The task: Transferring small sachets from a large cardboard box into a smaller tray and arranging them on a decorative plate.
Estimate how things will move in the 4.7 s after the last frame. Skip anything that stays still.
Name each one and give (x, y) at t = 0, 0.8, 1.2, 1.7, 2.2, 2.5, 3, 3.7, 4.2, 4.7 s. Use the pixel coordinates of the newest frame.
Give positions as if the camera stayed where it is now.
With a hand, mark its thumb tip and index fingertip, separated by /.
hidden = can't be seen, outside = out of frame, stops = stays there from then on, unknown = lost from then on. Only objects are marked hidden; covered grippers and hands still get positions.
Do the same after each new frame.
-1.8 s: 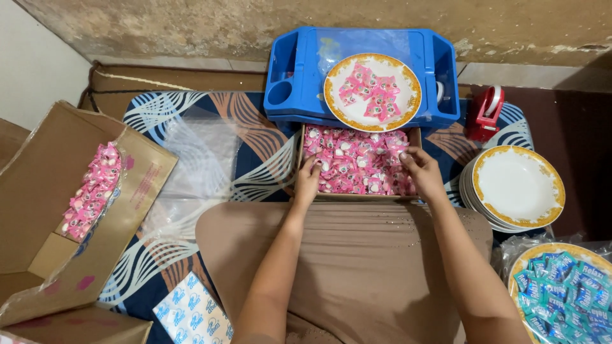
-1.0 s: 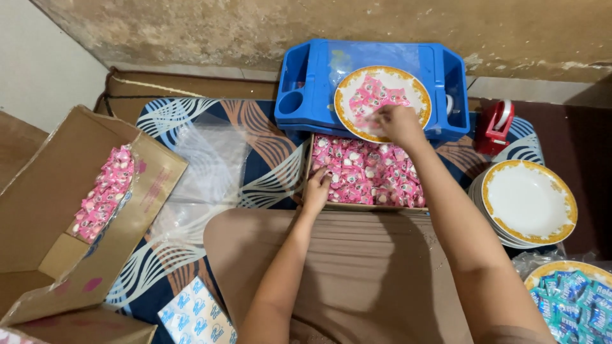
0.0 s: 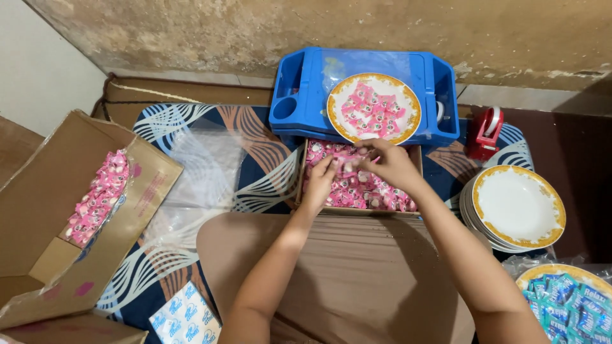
pink sachet bunch: (344, 164) (373, 133) (373, 131) (381, 131) (381, 129) (379, 124) (375, 117) hidden hidden hidden
left hand: (338, 160)/(339, 154) (371, 149)/(367, 131) (374, 150)/(363, 130) (380, 148)/(369, 132) (378, 141)/(367, 129) (377, 139)/(367, 126) (362, 140)/(365, 124) (344, 189)/(347, 178) (329, 179)/(331, 176) (332, 181)/(330, 173)
right hand: (358, 166)/(357, 147) (399, 143)/(397, 128) (396, 142)/(392, 135) (396, 141)/(397, 129) (402, 123)/(400, 112) (389, 135)/(390, 128) (402, 132)/(399, 116) (377, 196)/(376, 180) (397, 184)/(401, 176) (397, 183)/(404, 175)

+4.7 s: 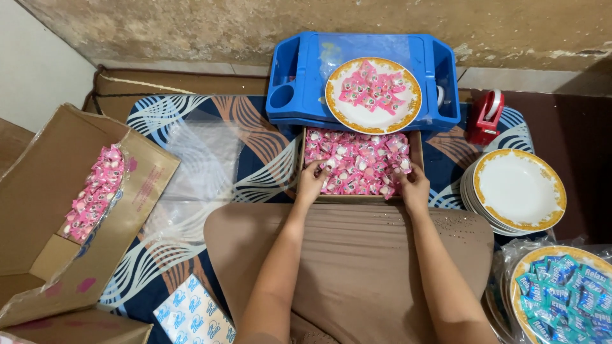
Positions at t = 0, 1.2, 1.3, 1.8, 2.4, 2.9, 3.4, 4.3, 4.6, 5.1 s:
pink sachet bunch: (404, 167) (401, 167) (400, 167) (416, 145) (382, 116) (384, 117) (384, 117) hidden hidden hidden
pink sachet bunch: (328, 166) (316, 173) (318, 175) (319, 175) (348, 107) (351, 116) (359, 116) hidden hidden hidden
left hand: (330, 170)/(328, 162) (318, 182)/(320, 179) (317, 183)/(321, 181) (316, 178)/(320, 176) (350, 115)/(353, 113) (343, 124)/(347, 111) (348, 191)/(348, 180) (345, 204)/(346, 185) (343, 207)/(344, 187) (325, 189)/(331, 175)
right hand: (395, 171)/(402, 162) (399, 168)/(399, 164) (399, 168)/(400, 164) (412, 149)/(417, 140) (388, 125)/(377, 117) (409, 132)/(406, 127) (378, 189)/(382, 182) (372, 200)/(379, 194) (372, 206)/(380, 205) (383, 191)/(381, 186)

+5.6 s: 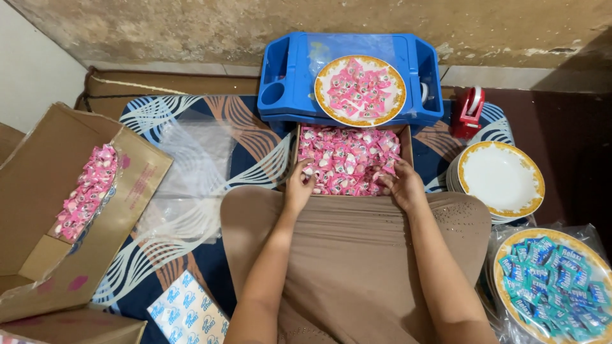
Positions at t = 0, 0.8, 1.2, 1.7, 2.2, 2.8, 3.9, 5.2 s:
pink sachet bunch: (386, 172) (375, 171) (384, 156) (381, 91) (383, 95) hidden hidden hidden
pink sachet bunch: (310, 170) (311, 161) (311, 163) (312, 165) (310, 166) (342, 117) (358, 104) (357, 100)
left hand: (317, 178)/(313, 160) (315, 169)/(310, 147) (315, 169)/(313, 152) (317, 173)/(314, 155) (315, 170)/(310, 156) (340, 120)/(334, 106) (352, 112)/(346, 102) (319, 164)/(320, 151)
right hand: (396, 163)/(399, 161) (371, 183)/(369, 165) (382, 156)/(378, 153) (388, 101)/(384, 75) (400, 89)/(411, 72) (362, 127)/(360, 114) (373, 113)/(370, 98) (374, 154)/(372, 150)

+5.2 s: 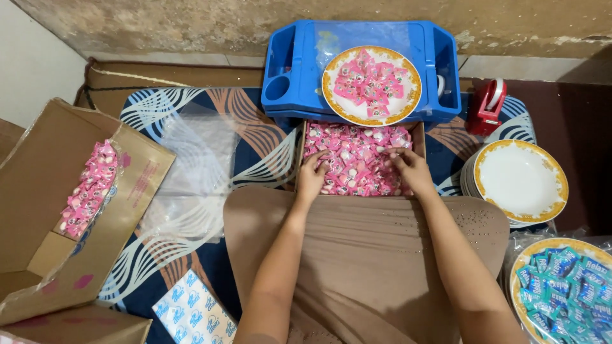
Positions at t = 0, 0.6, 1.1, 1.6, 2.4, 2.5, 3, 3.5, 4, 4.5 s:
pink sachet bunch: (391, 156) (395, 156) (392, 104) (390, 107) hidden hidden hidden hidden hidden hidden
pink sachet bunch: (323, 161) (318, 161) (316, 161) (320, 160) (350, 100) (350, 100) (344, 102) (350, 100) hidden hidden
pink sachet bunch: hidden hidden hidden hidden hidden hidden hidden hidden (328, 164) (316, 155)
left hand: (329, 166)/(330, 153) (325, 163)/(321, 155) (320, 162)/(321, 158) (324, 161)/(324, 157) (347, 108)/(356, 98) (347, 105)/(355, 97) (343, 112)/(344, 96) (358, 192)/(356, 164) (333, 167)/(335, 155) (319, 155)/(314, 147)
right hand: (387, 156)/(386, 151) (396, 152)/(396, 143) (402, 106)/(395, 98) (414, 101)/(411, 95) (383, 119)/(382, 108) (384, 120)/(386, 111) (401, 142)/(395, 134) (371, 189)/(366, 161) (387, 180)/(383, 169) (391, 170)/(389, 158)

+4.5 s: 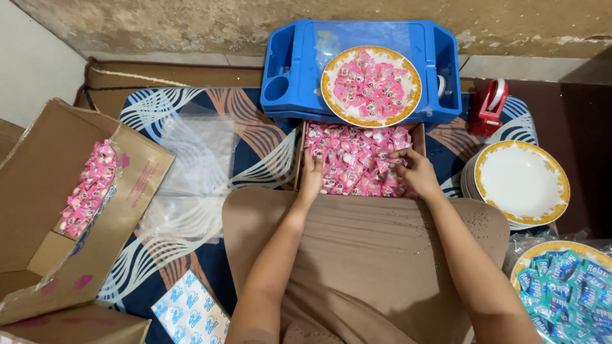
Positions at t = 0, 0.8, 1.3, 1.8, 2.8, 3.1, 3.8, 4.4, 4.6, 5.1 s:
pink sachet bunch: (396, 161) (402, 132) (405, 91) (407, 95) (402, 92) hidden hidden hidden hidden hidden
pink sachet bunch: (317, 153) (319, 129) (360, 88) (355, 89) (347, 88) hidden hidden hidden hidden hidden
pink sachet bunch: hidden hidden hidden hidden hidden hidden (392, 155) (400, 148) (402, 131) (411, 91)
left hand: (320, 154)/(315, 145) (325, 133)/(321, 123) (364, 92)/(362, 85) (347, 96)/(357, 84) (337, 117)/(329, 115) (342, 185)/(337, 159) (331, 164)/(333, 159) stops
right hand: (392, 169)/(390, 157) (400, 132)/(405, 121) (407, 94)/(408, 88) (419, 101)/(411, 90) (398, 161)/(399, 152) (381, 177)/(375, 152) (390, 162)/(385, 149) (397, 155)/(397, 144) (402, 131)/(403, 120) (417, 91)/(421, 67)

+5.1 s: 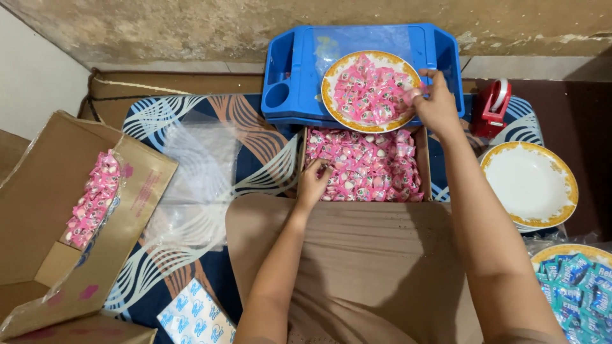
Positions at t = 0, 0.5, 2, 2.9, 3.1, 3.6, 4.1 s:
pink sachet bunch: (325, 167) (330, 168) (347, 102) (354, 100) hidden hidden hidden
left hand: (333, 170)/(332, 165) (335, 173)/(336, 169) (347, 111)/(351, 102) (353, 110)/(353, 91) (367, 129)/(365, 105) (366, 120)/(355, 102) (367, 125)/(351, 115)
right hand: (417, 98)/(421, 73) (418, 95)/(428, 78) (402, 111)/(393, 104) (391, 108)/(387, 95) (383, 131)/(377, 110) (388, 118)/(388, 99) (379, 107)/(375, 77)

